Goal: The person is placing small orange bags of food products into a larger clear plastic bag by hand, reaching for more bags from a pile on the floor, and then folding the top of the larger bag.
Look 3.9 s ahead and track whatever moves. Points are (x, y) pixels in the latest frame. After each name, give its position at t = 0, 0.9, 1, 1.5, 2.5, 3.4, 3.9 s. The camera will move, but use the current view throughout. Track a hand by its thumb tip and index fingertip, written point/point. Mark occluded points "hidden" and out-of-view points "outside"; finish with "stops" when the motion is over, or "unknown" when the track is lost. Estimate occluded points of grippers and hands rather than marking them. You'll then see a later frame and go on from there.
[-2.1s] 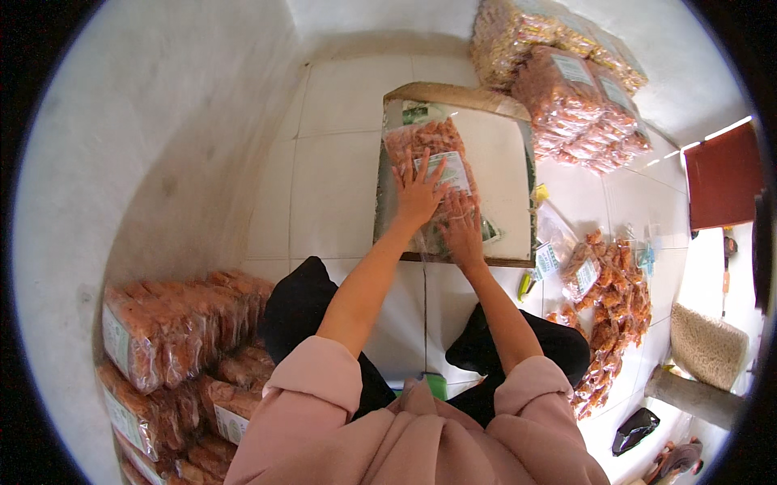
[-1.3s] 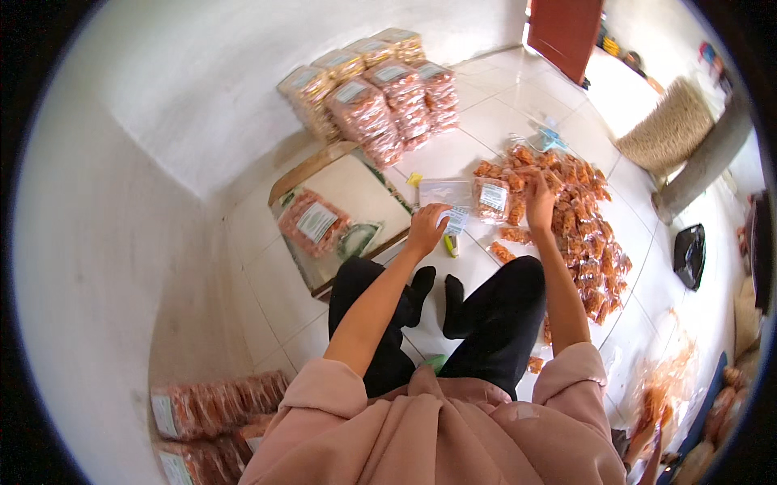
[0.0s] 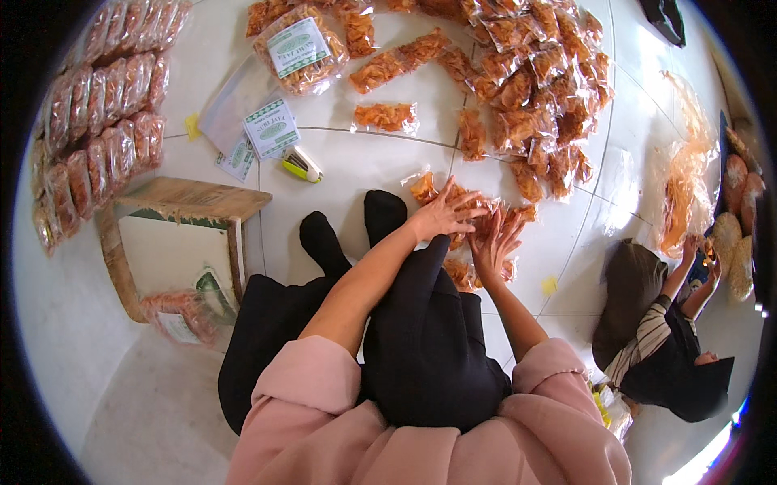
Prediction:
large clear labeled bag of snack packets: (180, 319) (180, 319) (180, 319) (180, 319) (180, 319) (187, 335) (190, 337)
bunch of small orange snack packets: (480, 224) (434, 110) (424, 93) (146, 197) (262, 291) (201, 321) hidden
left hand: (448, 226)/(471, 229) (414, 133)/(400, 99) (416, 111)/(389, 81) (134, 241)/(131, 195) (249, 309)/(215, 328) (214, 369)/(203, 373) (136, 393)/(128, 385)
right hand: (466, 231)/(497, 209) (435, 122)/(440, 110) (436, 109)/(435, 102) (184, 211)/(189, 131) (266, 291)/(263, 280) (201, 316)/(180, 301) (139, 364)/(133, 351)

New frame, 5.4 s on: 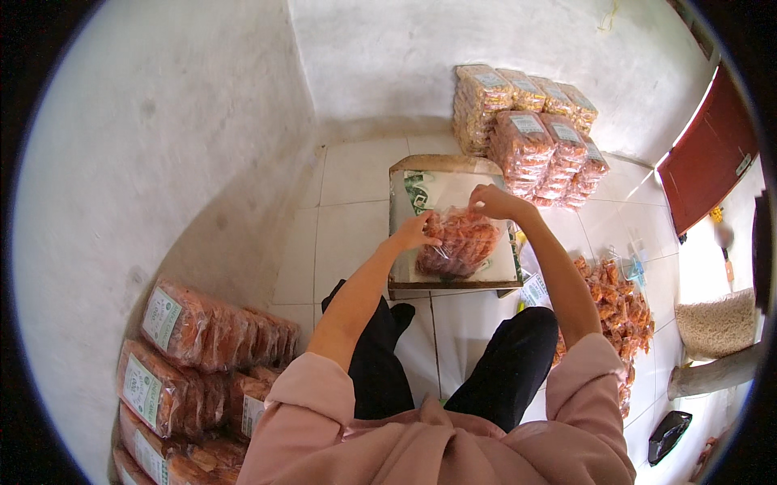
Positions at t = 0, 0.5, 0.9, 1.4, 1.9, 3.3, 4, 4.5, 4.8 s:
left hand: (439, 246)/(433, 212) (436, 237)/(431, 207) (445, 235)/(441, 207) (442, 231)/(439, 204) (444, 239)/(432, 207) (442, 242)/(426, 202) (438, 242)/(431, 195) (455, 242)/(466, 203) (467, 240)/(474, 213)
right hand: (470, 216)/(470, 209) (488, 197)/(483, 201) (468, 204)/(473, 208) (472, 179)/(475, 175) (500, 190)/(494, 194) (473, 202)/(478, 198) (470, 247)/(501, 213) (470, 241)/(505, 212) (476, 238)/(507, 213)

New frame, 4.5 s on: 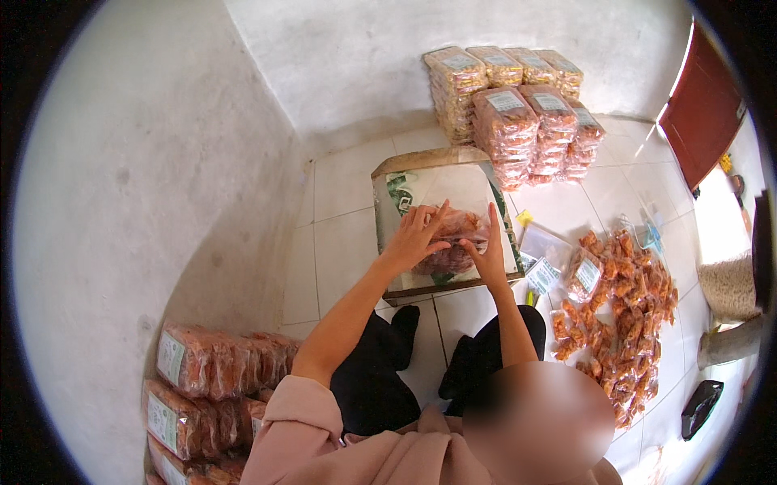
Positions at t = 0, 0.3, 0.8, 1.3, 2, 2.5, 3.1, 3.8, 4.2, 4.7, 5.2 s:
left hand: (445, 246)/(447, 204) (454, 243)/(456, 214) (451, 233)/(447, 219) (451, 213)/(446, 204) (458, 185)/(449, 171) (437, 235)/(420, 199) (451, 202)/(458, 200) (463, 179)/(458, 160) (469, 189)/(464, 183) (463, 198)/(459, 182) (475, 191)/(474, 178)
right hand: (460, 242)/(493, 205) (466, 239)/(496, 206) (466, 234)/(478, 208) (469, 213)/(469, 207) (464, 205)/(462, 198) (470, 234)/(505, 215) (459, 237)/(487, 213) (465, 231)/(469, 209) (474, 211)/(476, 205) (467, 186)/(469, 185) (472, 214)/(477, 200)

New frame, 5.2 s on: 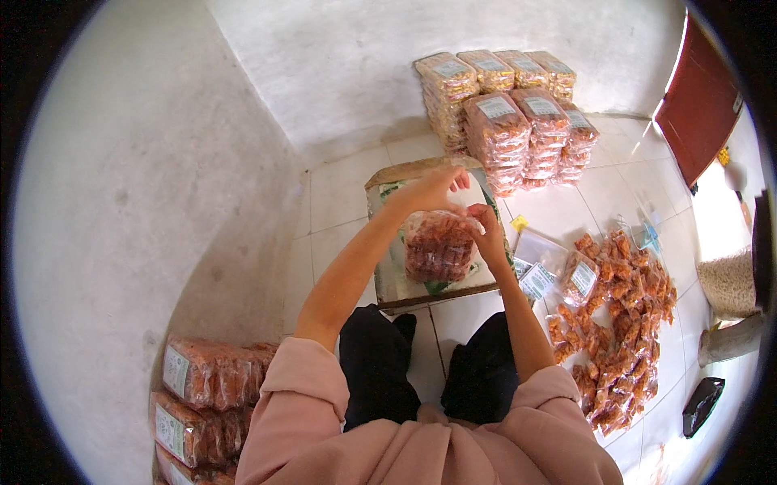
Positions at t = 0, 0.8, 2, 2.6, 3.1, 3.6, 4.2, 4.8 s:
left hand: (464, 205)/(463, 191) (457, 200)/(453, 198) (435, 241)/(435, 226) (438, 240)/(437, 225) (444, 242)/(444, 220) (446, 227)/(430, 193) (444, 208)/(441, 203) (428, 208)/(427, 207)
right hand: (462, 225)/(467, 211) (461, 222)/(461, 215) (465, 216)/(467, 214) (465, 217)/(468, 214) (468, 217)/(469, 215) (466, 218)/(468, 215) (457, 217)/(459, 206) (448, 200)/(448, 196)

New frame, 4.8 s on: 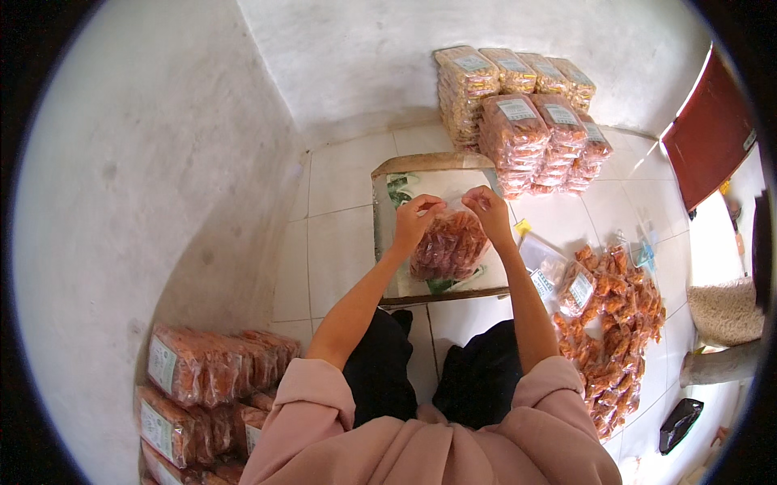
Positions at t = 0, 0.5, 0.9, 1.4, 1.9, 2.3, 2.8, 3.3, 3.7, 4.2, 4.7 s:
large clear labeled bag of snack packets: (449, 245) (445, 243) (448, 240) (443, 239) (439, 233) (423, 238) (446, 252) (444, 236) (447, 236) (445, 237) (441, 238)
left hand: (441, 206)/(439, 205) (443, 224)/(430, 204) (451, 199)/(446, 198) (445, 196)/(440, 197) (432, 186)/(424, 191) (433, 190)/(427, 191) (432, 217)/(423, 196) (433, 197)/(431, 189) (447, 191)/(445, 187) (443, 191)/(442, 187) (434, 191)/(432, 183)
right hand: (463, 199)/(463, 195) (457, 194)/(454, 192) (481, 205)/(484, 178) (466, 197)/(465, 200) (425, 226)/(444, 197) (432, 210)/(437, 195) (459, 206)/(453, 203) (456, 198)/(453, 195) (469, 188)/(467, 183) (464, 201)/(464, 191) (462, 196)/(465, 191)

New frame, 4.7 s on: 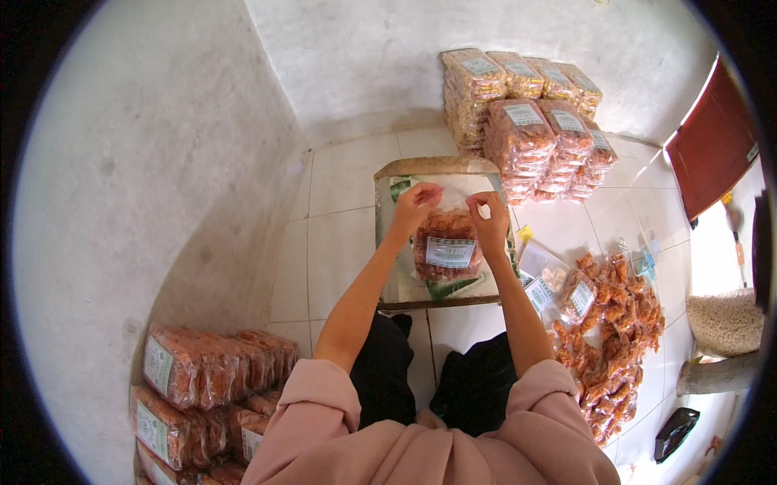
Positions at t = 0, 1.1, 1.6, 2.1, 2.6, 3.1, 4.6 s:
left hand: (443, 198)/(442, 189) (438, 193)/(435, 186) (441, 190)/(438, 187) (442, 197)/(442, 189) (439, 196)/(427, 187) (444, 199)/(428, 187) (439, 211)/(438, 207)
right hand: (472, 203)/(475, 199) (458, 210)/(460, 205) (448, 207)/(452, 204) (444, 210)/(446, 204) (476, 209)/(481, 198) (457, 216)/(460, 208) (456, 199)/(457, 199)

